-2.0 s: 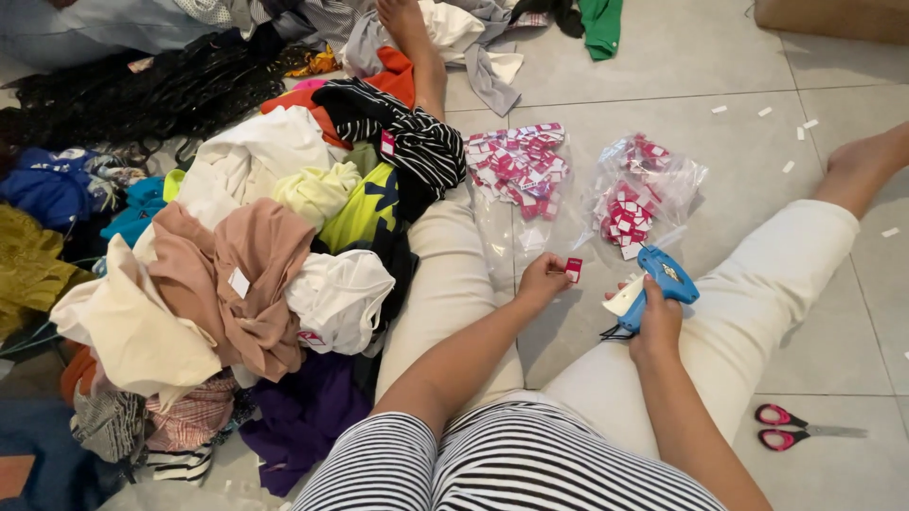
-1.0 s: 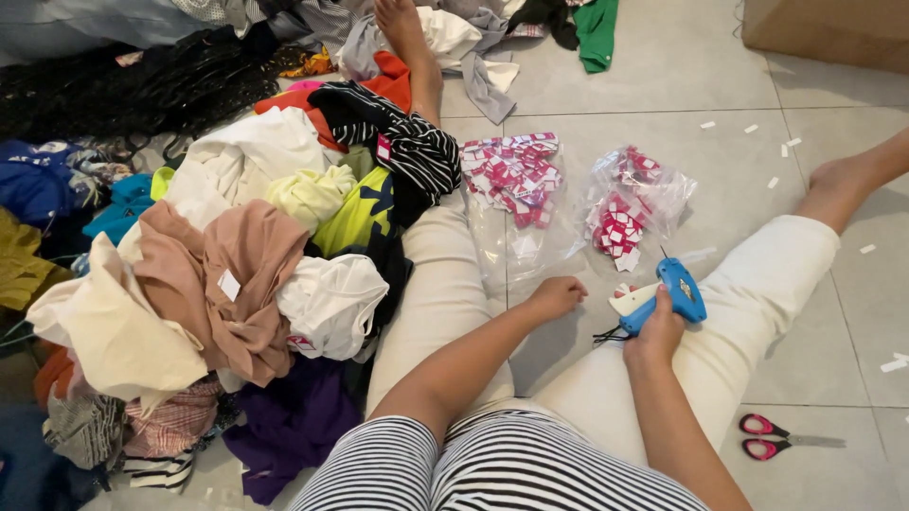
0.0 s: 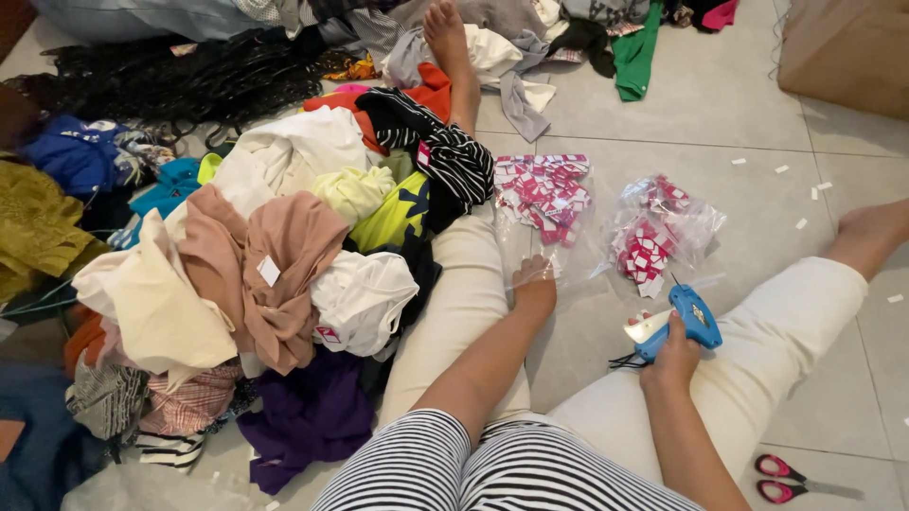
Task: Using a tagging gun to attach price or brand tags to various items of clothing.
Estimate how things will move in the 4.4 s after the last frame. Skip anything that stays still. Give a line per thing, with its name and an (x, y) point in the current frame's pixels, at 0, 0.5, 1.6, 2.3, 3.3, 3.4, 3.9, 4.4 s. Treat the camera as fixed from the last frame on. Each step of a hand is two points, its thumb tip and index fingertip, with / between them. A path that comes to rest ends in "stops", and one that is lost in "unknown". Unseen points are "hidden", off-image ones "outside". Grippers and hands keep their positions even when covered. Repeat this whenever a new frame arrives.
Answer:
blue tagging gun: (689, 319) (685, 319) (684, 322) (683, 321) (680, 322) (680, 322) (647, 310) (617, 319)
pink and white tag: hidden hidden hidden hidden (571, 282) (580, 287) (590, 322) (578, 310)
left hand: (544, 275)/(547, 269) (553, 282)/(545, 268) (561, 265)/(557, 267) (552, 272)/(547, 267) (567, 287)/(561, 283) (578, 292)/(575, 286) (587, 323)/(582, 306) (582, 319)/(581, 311)
right hand: (680, 307)/(668, 316) (677, 309)/(668, 318) (674, 309)/(663, 318) (673, 308)/(666, 317) (670, 311)/(660, 318) (669, 311)/(660, 317) (617, 305)/(637, 314) (600, 329)/(624, 337)

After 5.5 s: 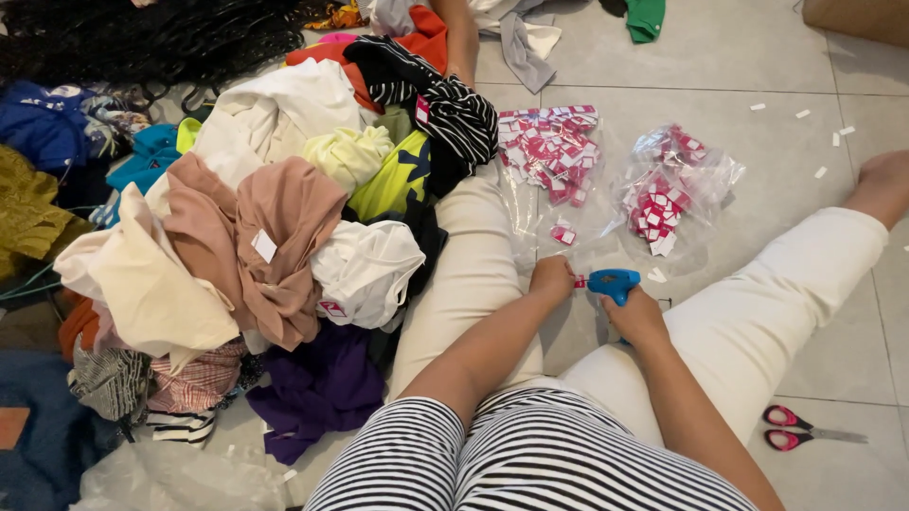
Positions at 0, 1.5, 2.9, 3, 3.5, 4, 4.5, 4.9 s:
blue tagging gun: (614, 284) (597, 272) (641, 278) (655, 279) (697, 287) (709, 294) (699, 290) (695, 287)
pink and white tag: (579, 281) (577, 283) (578, 271) (582, 269) (586, 257) hidden hidden hidden
left hand: (572, 280)/(569, 279) (577, 288)/(570, 283) (575, 277)/(578, 272) (580, 274)/(586, 266) (591, 265)/(578, 256) (653, 231)/(631, 223) (567, 261)/(564, 252) (548, 240)/(552, 226)
right hand: (605, 297)/(627, 296) (594, 291)/(620, 279) (622, 290)/(643, 296) (636, 287)/(654, 293) (685, 278)/(680, 287) (703, 285)/(689, 293) (689, 279)/(680, 287) (682, 278)/(677, 286)

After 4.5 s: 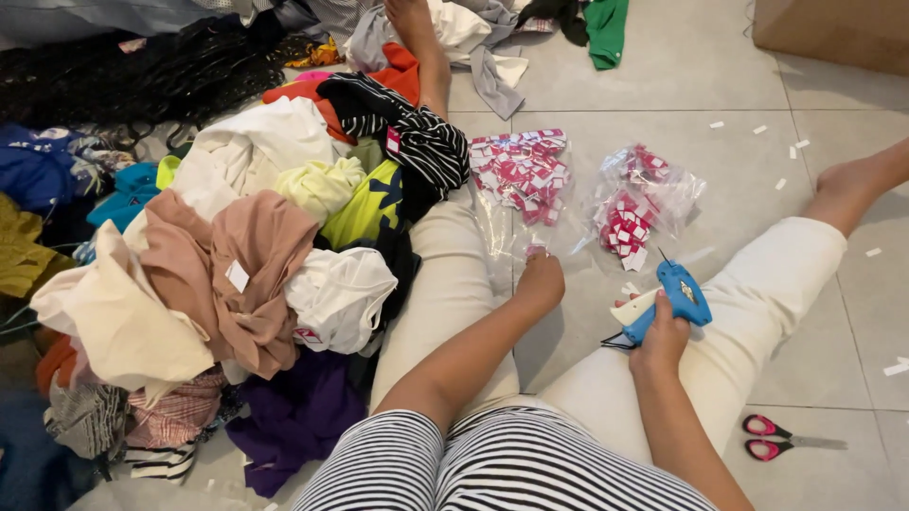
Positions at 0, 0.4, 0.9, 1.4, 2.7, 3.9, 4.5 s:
blue tagging gun: (677, 297) (673, 293) (670, 293) (665, 295) (597, 295) stops
pink and white tag: (535, 251) (541, 254) (541, 252) (558, 269) (564, 292) stops
left hand: (551, 273)/(548, 264) (532, 253)/(536, 239) (539, 255)/(545, 248) (563, 271)/(559, 264) (554, 288)/(552, 285) stops
right hand: (667, 286)/(660, 294) (661, 285)/(657, 293) (656, 284)/(655, 293) (652, 287)/(650, 295) (584, 307)/(609, 311) stops

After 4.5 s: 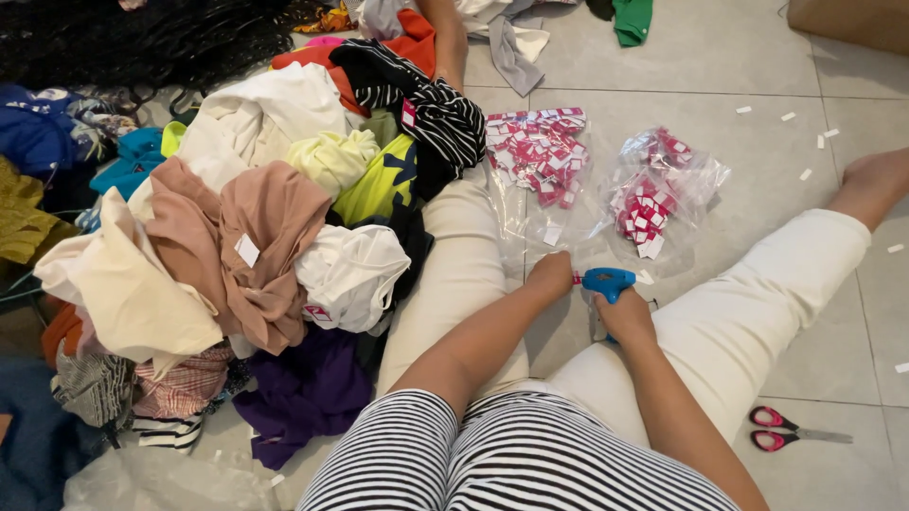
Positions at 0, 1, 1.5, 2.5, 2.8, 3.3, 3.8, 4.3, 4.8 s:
blue tagging gun: (608, 282) (590, 268) (592, 275) (611, 278) stops
right hand: (599, 296)/(620, 298) (588, 287)/(612, 279) (590, 294)/(613, 287) (595, 289)/(617, 296) stops

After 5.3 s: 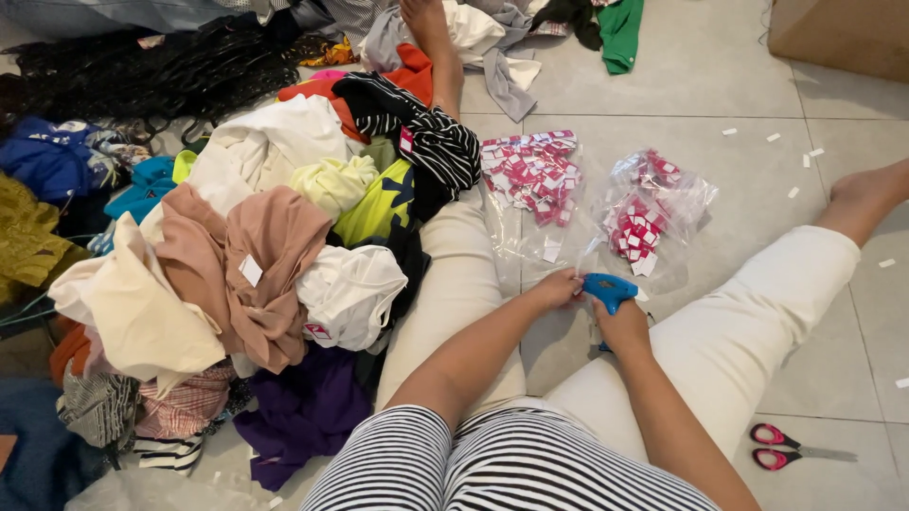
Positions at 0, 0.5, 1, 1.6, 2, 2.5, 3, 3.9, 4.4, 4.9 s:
blue tagging gun: (609, 290) (616, 286) (671, 295) (681, 296) (676, 293) (666, 290) (664, 295) (622, 290) (624, 287) (617, 291)
pink and white tag: (551, 250) (551, 250) (551, 250) (551, 250) (547, 250) hidden hidden (572, 279) (570, 277) (574, 284)
left hand: (582, 278)/(588, 273) (565, 274)/(561, 273) (580, 275)/(583, 271) (595, 284)/(595, 287) (552, 270)/(550, 259) (550, 262)/(549, 252) (552, 269)/(551, 274) (573, 286)/(574, 276) (572, 289)/(575, 265) (572, 290)/(571, 286)
right hand: (595, 300)/(616, 307) (598, 296)/(618, 303) (652, 284)/(660, 295) (675, 288)/(666, 298) (667, 284)/(665, 292) (649, 278)/(656, 290) (644, 280)/(654, 294) (605, 299)/(625, 304) stops

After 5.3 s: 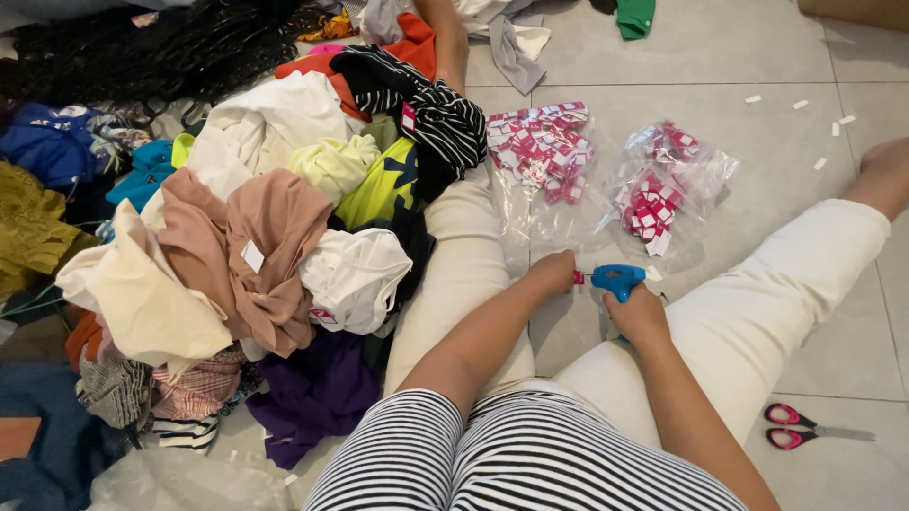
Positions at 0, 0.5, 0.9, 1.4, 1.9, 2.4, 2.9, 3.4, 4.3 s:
left hand: (567, 287)/(566, 270) (568, 287)/(568, 268) (566, 288)/(566, 268) (569, 283)/(566, 266) (566, 286)/(565, 284) (576, 267)/(580, 279) (584, 275)/(576, 283) (576, 276)/(567, 276) (578, 279)/(565, 280)

